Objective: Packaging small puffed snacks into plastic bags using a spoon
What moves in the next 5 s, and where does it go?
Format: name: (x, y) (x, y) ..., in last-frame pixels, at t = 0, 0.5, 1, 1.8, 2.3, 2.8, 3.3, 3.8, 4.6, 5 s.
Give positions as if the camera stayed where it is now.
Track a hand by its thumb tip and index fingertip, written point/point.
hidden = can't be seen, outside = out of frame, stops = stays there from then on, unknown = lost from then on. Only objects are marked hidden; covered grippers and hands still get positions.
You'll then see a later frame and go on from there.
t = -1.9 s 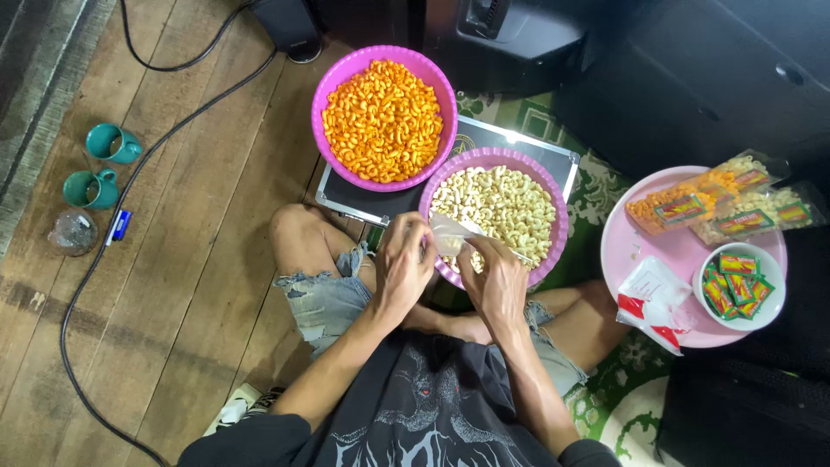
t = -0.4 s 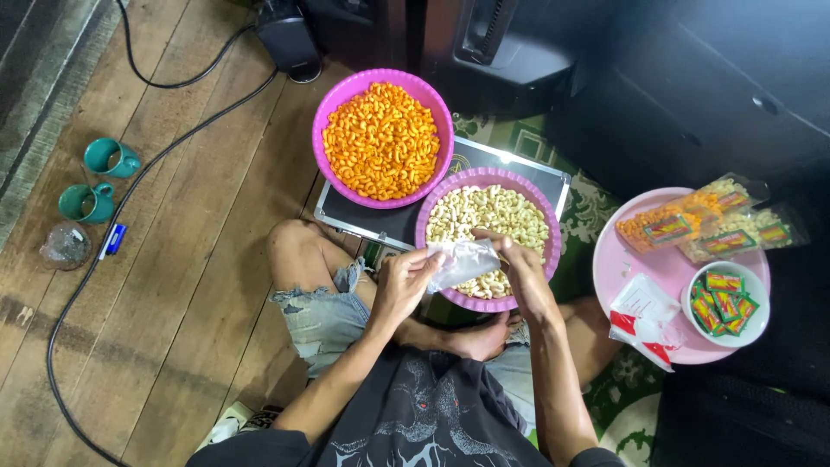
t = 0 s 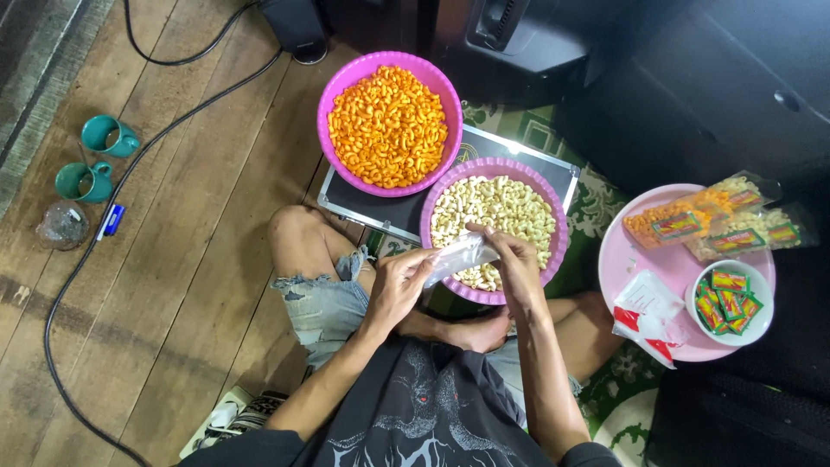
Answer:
small clear plastic bag: (458, 257) (460, 252) (467, 252) (443, 248) (460, 238) (459, 240) (471, 243) (465, 243) (465, 250) (460, 253)
left hand: (431, 258)/(442, 254) (437, 254)/(433, 225) (448, 250)/(450, 244) (428, 224)/(432, 220) (450, 271)/(438, 234) (450, 279)/(432, 230) (435, 265)/(411, 225) (462, 253)/(467, 253) (445, 255)/(458, 244) (456, 257)/(445, 242)
right hand: (485, 229)/(476, 248) (477, 236)/(468, 252) (487, 235)/(477, 248) (468, 268)/(466, 263) (487, 249)/(478, 255) (511, 234)/(487, 252) (486, 258)/(475, 247) (485, 262)/(471, 258) (480, 260)/(474, 242) (482, 268)/(476, 250)

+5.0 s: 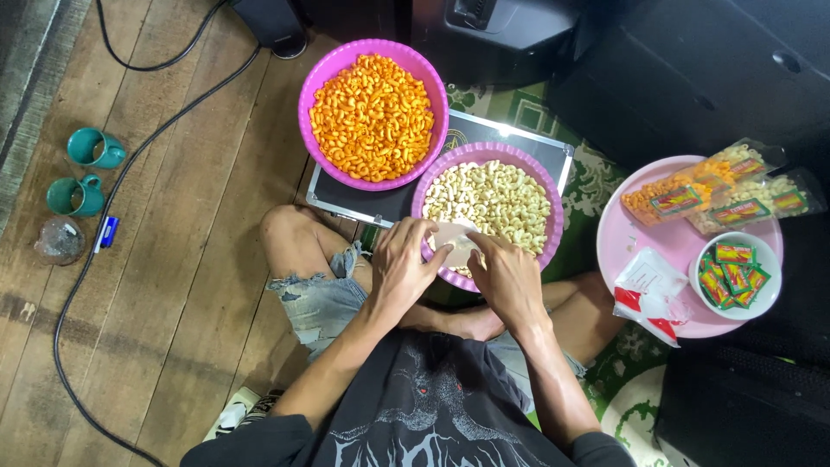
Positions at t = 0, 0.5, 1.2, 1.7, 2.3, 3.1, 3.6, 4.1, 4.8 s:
small clear plastic bag: (451, 244) (422, 239) (400, 237) (398, 232) (395, 231) (440, 235) (383, 218) (393, 220) (444, 237)
white plastic spoon: hidden (481, 234) (475, 222) (465, 218) (473, 224) (493, 230) (483, 225) (483, 234) (483, 236)
left hand: (447, 248)/(434, 234) (397, 243)/(395, 241) (377, 241)/(374, 241) (375, 235)/(373, 236) (378, 236)/(375, 236) (417, 238)/(417, 244) (365, 228)/(363, 224) (376, 228)/(373, 225) (421, 237)/(423, 237)
right hand: (475, 257)/(468, 239) (507, 249)/(510, 242) (498, 231)/(499, 225) (489, 230)/(484, 223) (512, 233)/(510, 223) (534, 261)/(529, 255) (503, 241)/(500, 234) (519, 243)/(516, 234) (521, 259)/(515, 253)

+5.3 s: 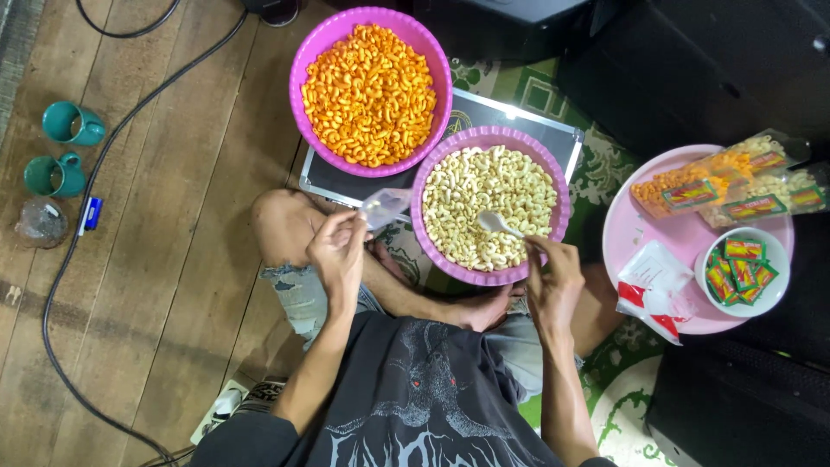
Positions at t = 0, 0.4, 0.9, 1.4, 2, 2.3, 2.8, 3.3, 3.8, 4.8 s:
small clear plastic bag: (384, 208) (382, 208) (392, 215) (394, 218) (411, 224) (434, 235) (441, 237) (395, 224) (402, 225) (427, 223)
white plastic spoon: (503, 227) (478, 225) (488, 230) (482, 228) (485, 228) (505, 229) (502, 232) (483, 223) (485, 222) (512, 221)
left hand: (364, 221)/(361, 212) (361, 217)/(359, 212) (374, 224)/(371, 221) (376, 227)/(374, 222) (392, 231)/(388, 228) (416, 239)/(413, 236) (419, 237)/(418, 235) (375, 229)/(375, 225) (379, 228)/(379, 225) (406, 227)/(406, 226)
right hand: (529, 248)/(526, 240) (502, 232)/(501, 226) (519, 243)/(515, 234) (518, 241)/(516, 231) (524, 244)/(522, 235) (555, 251)/(553, 241) (542, 271)/(539, 267) (506, 238)/(500, 232) (520, 234)/(516, 225) (552, 256)/(546, 243)

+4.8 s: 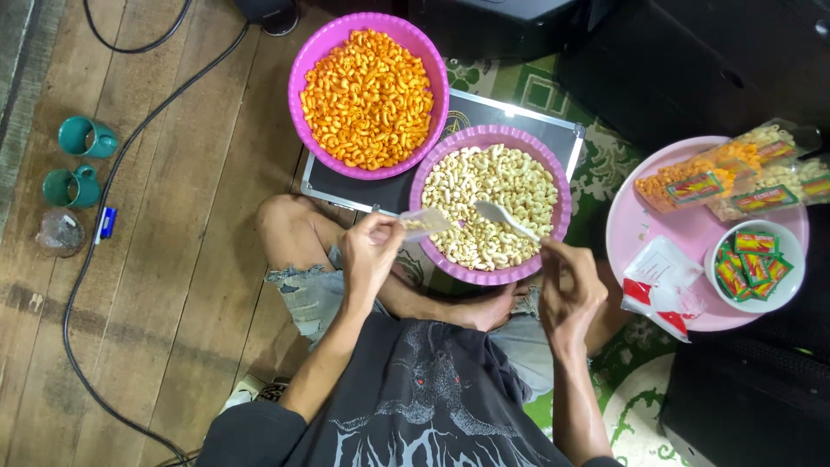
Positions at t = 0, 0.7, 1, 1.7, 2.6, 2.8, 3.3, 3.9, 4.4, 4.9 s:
small clear plastic bag: (423, 223) (401, 211) (403, 216) (403, 221) (405, 222) (420, 225) (404, 218) (382, 216) (388, 215) (395, 221)
white plastic spoon: (506, 219) (480, 209) (486, 218) (477, 213) (491, 218) (488, 218) (498, 220) (476, 219) (483, 216) (482, 221)
left hand: (402, 228)/(402, 227) (380, 214)/(381, 212) (385, 221)/(384, 217) (384, 227)/(382, 222) (383, 226)/(383, 221) (397, 229)/(398, 225) (383, 227)/(384, 221) (364, 221)/(363, 219) (370, 219)/(370, 216) (373, 226)/(373, 222)
right hand: (548, 253)/(541, 241) (505, 221)/(502, 213) (526, 225)/(523, 215) (497, 227)/(488, 220) (536, 227)/(535, 216) (537, 239)/(533, 228) (532, 244)/(529, 237) (500, 222)/(497, 216) (525, 224)/(519, 215) (521, 230)/(517, 221)

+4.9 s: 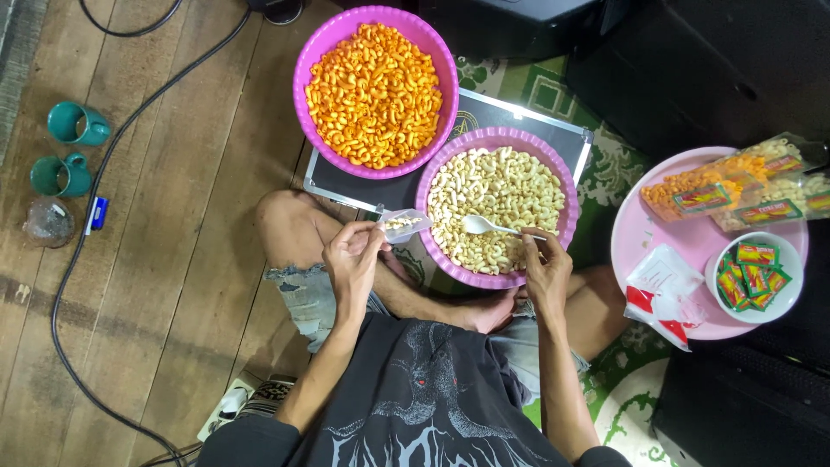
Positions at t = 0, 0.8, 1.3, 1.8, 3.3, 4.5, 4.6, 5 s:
left hand: (381, 230)/(381, 226) (385, 233)/(385, 229) (383, 229)/(385, 226) (395, 242)/(393, 235) (374, 225)/(372, 222) (377, 229)/(377, 226) (377, 230)/(377, 227) (381, 236)/(381, 232)
right hand: (529, 237)/(525, 228) (520, 232)/(515, 222) (512, 228)/(509, 218) (532, 238)/(529, 229) (512, 229)/(505, 223) (522, 231)/(517, 222) stops

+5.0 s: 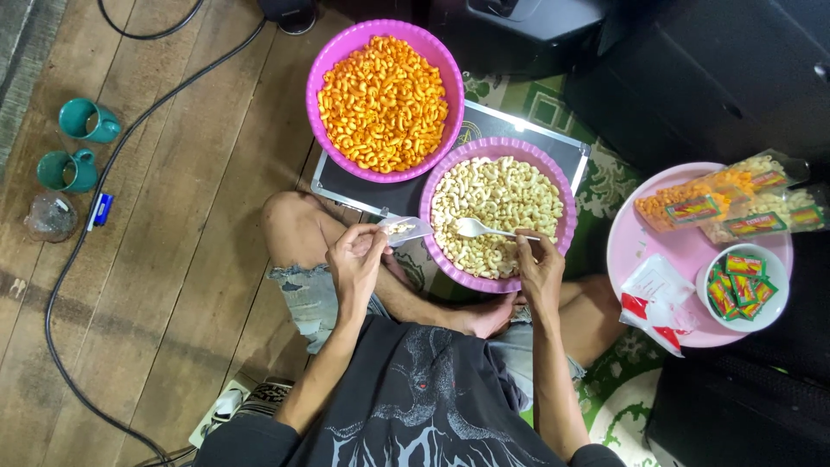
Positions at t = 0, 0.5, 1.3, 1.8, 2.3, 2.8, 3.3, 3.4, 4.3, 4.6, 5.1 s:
small clear plastic bag: (405, 230) (415, 235) (416, 218) (380, 215) (383, 215) (383, 220) (405, 229) (416, 234) (391, 218) stops
white plastic spoon: (485, 230) (495, 232) (520, 230) (487, 231) (487, 226) (468, 231) (487, 233) (495, 233) (495, 237) (476, 230) (479, 230)
left hand: (388, 234)/(388, 231) (400, 239)/(398, 235) (402, 229)/(398, 220) (364, 221)/(362, 221) (369, 221)/(367, 219) (368, 225)/(366, 223) (390, 238)/(388, 232) (403, 243)/(400, 237) (377, 227)/(373, 225) stops
right hand: (523, 240)/(520, 231) (535, 242)/(533, 233) (553, 255)/(550, 247) (506, 237)/(503, 231) (515, 240)/(508, 232) (497, 234)/(491, 228) (526, 242)/(523, 233) (540, 243)/(539, 233) (519, 254)/(517, 244) (499, 241)/(494, 233) (515, 236)/(510, 227)

